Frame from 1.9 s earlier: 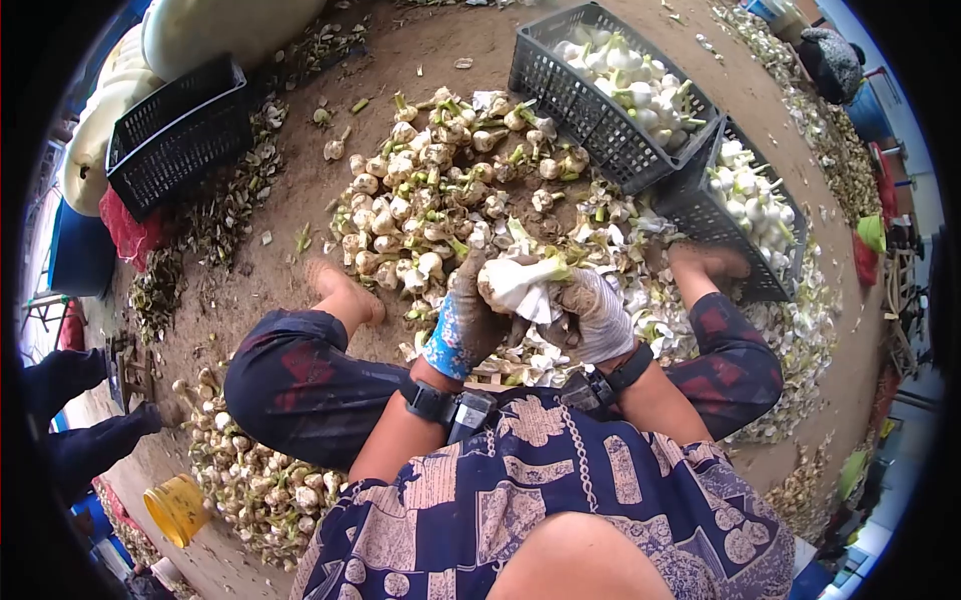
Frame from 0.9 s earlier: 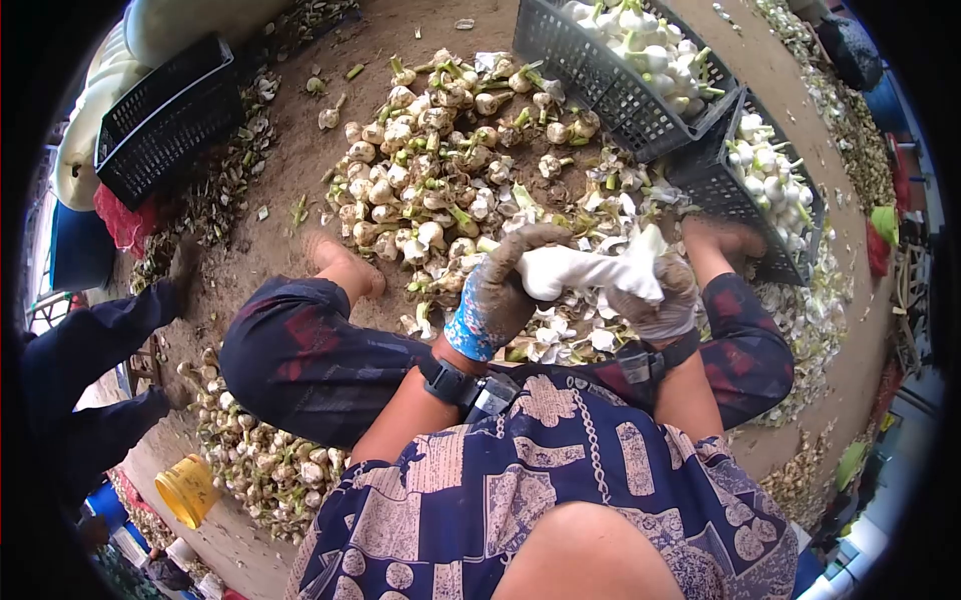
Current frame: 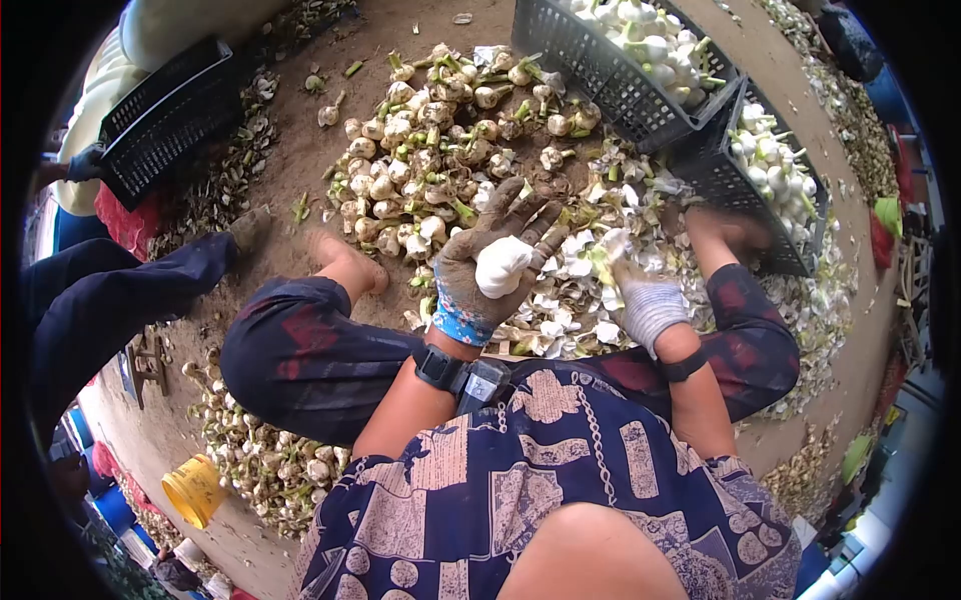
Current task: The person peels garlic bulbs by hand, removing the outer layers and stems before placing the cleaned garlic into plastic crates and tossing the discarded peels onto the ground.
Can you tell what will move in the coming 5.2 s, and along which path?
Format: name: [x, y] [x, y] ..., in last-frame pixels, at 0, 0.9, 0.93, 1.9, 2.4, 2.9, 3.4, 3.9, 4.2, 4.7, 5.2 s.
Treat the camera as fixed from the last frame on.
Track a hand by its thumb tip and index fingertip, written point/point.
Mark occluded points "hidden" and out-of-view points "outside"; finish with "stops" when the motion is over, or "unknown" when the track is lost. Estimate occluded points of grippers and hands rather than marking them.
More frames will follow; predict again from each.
garlic bulb: [502, 265] [535, 277] [538, 277] [779, 147] hidden hidden hidden hidden hidden hidden hidden
garlic bulb with green stem: hidden hidden hidden hidden [509, 107] [550, 223] [593, 273] [557, 270] [562, 241] [535, 261] [544, 254]
left hand: [469, 227]/[519, 180] [525, 237]/[564, 221] [516, 237]/[556, 220] [557, 216]/[560, 206] [472, 209]/[486, 210] [559, 237]/[547, 196] [584, 310]/[620, 259] [553, 292]/[571, 237] [528, 230]/[530, 211] [502, 212]/[545, 217] [553, 245]/[554, 222]
right hand: [616, 304]/[623, 261] [568, 280]/[547, 243] [572, 276]/[553, 236] [743, 162]/[754, 147] [524, 122]/[524, 119] [630, 205]/[606, 180] [620, 267]/[605, 262] [583, 271]/[571, 260] [582, 265]/[572, 257] [574, 287]/[557, 284] [546, 279]/[568, 262]

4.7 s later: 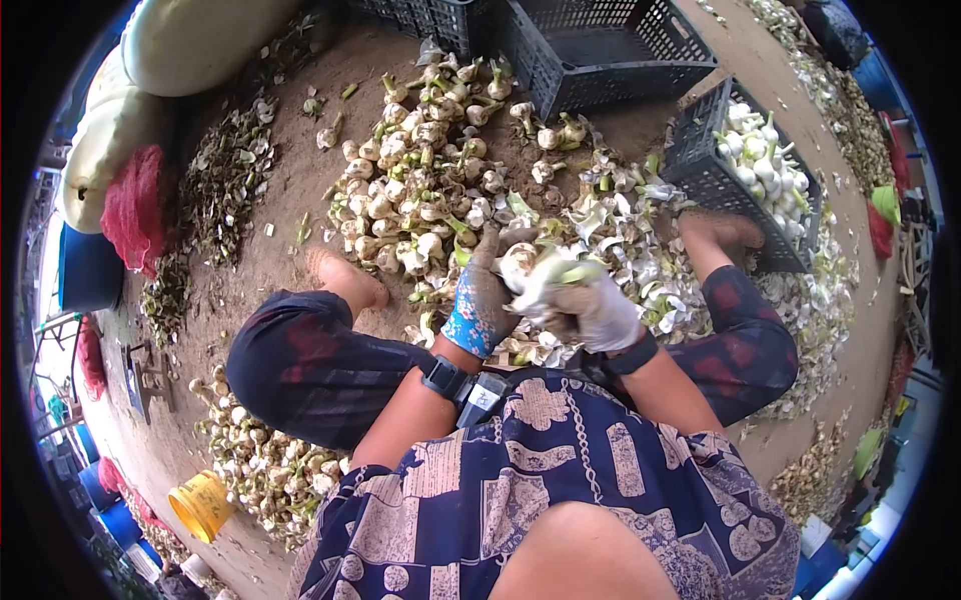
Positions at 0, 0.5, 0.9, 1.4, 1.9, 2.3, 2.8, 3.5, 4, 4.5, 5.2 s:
garlic bulb with green stem: [521, 270] [532, 263] [529, 268] [542, 305] [551, 292] [536, 272] [547, 274] [536, 286] [525, 279] [530, 236] [589, 260]
left hand: [489, 225]/[531, 228] [537, 254]/[540, 233] [538, 257]/[532, 237] [567, 279]/[578, 236] [567, 260]/[565, 224] [532, 236]/[524, 216] [544, 245]/[535, 206] [541, 261]/[543, 211] [507, 240]/[535, 196] [527, 233]/[525, 209] [543, 214]/[580, 223]
right hand: [558, 292]/[543, 291] [534, 287]/[557, 271] [547, 283]/[547, 283] [568, 302]/[565, 297] [561, 300]/[569, 280] [556, 302]/[559, 266] [580, 273]/[574, 255] [559, 276]/[561, 278] [592, 271]/[585, 230] [549, 215]/[554, 190] [598, 272]/[589, 235]

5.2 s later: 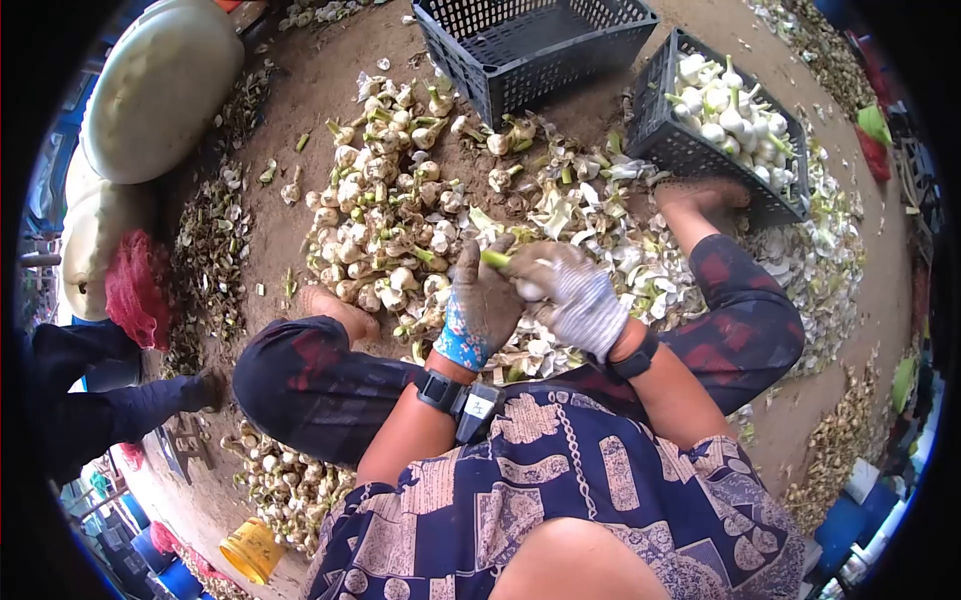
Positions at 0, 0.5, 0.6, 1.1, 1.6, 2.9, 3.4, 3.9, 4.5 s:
garlic bulb with green stem: hidden hidden hidden [485, 252] [518, 279] [511, 267] [502, 286] [527, 297] [470, 290]
left hand: [475, 241]/[521, 237] [483, 272]/[489, 285] [473, 263]/[479, 264] [496, 256]/[490, 229] [520, 316]/[495, 266] [508, 281]/[510, 240] [462, 253]/[517, 249] [502, 262]/[539, 258] [442, 267]/[471, 226]
right hand: [545, 287]/[522, 254] [535, 118]/[538, 104] [510, 124]/[513, 113] [515, 222]/[502, 207] [533, 267]/[527, 275] [556, 277]/[540, 283] [595, 304]/[612, 267] [536, 304]/[549, 301] [535, 311]/[538, 306]

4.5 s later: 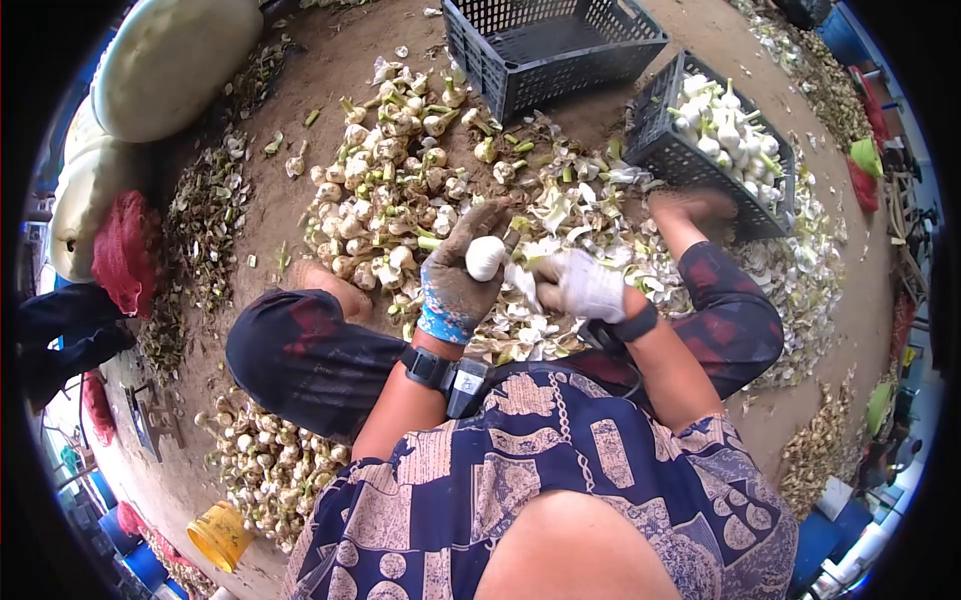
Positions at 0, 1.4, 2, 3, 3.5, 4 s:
garlic bulb with short stem: [503, 172] [469, 237] [513, 243] [514, 255] [524, 262] [460, 272]
left hand: [462, 232]/[490, 200] [469, 225]/[468, 215] [526, 269]/[500, 209] [482, 217]/[522, 218] [535, 260]/[518, 231] [440, 246]/[475, 200]
right hand: [541, 287]/[543, 284] [493, 245]/[475, 202] [534, 240]/[528, 238] [608, 257]/[617, 233] [535, 288]/[545, 282] [548, 319]/[547, 317]

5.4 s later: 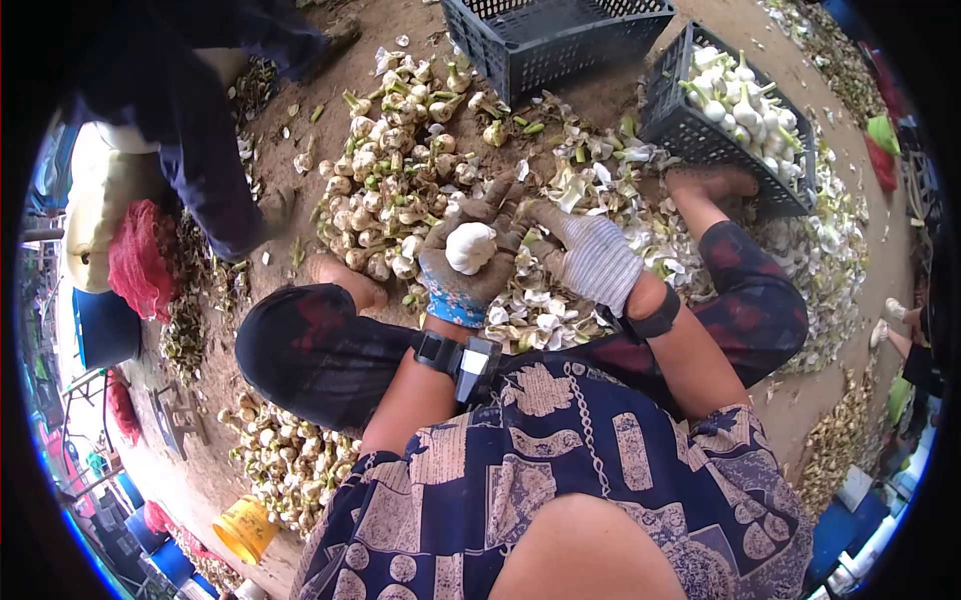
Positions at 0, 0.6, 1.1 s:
garlic bulb with short stem: [470, 247] [475, 238] [504, 216]
left hand: [449, 216]/[484, 197] [452, 211]/[475, 196] [483, 217]/[514, 209]
right hand: [535, 257]/[531, 233] [543, 294]/[548, 286] [520, 235]/[534, 226]

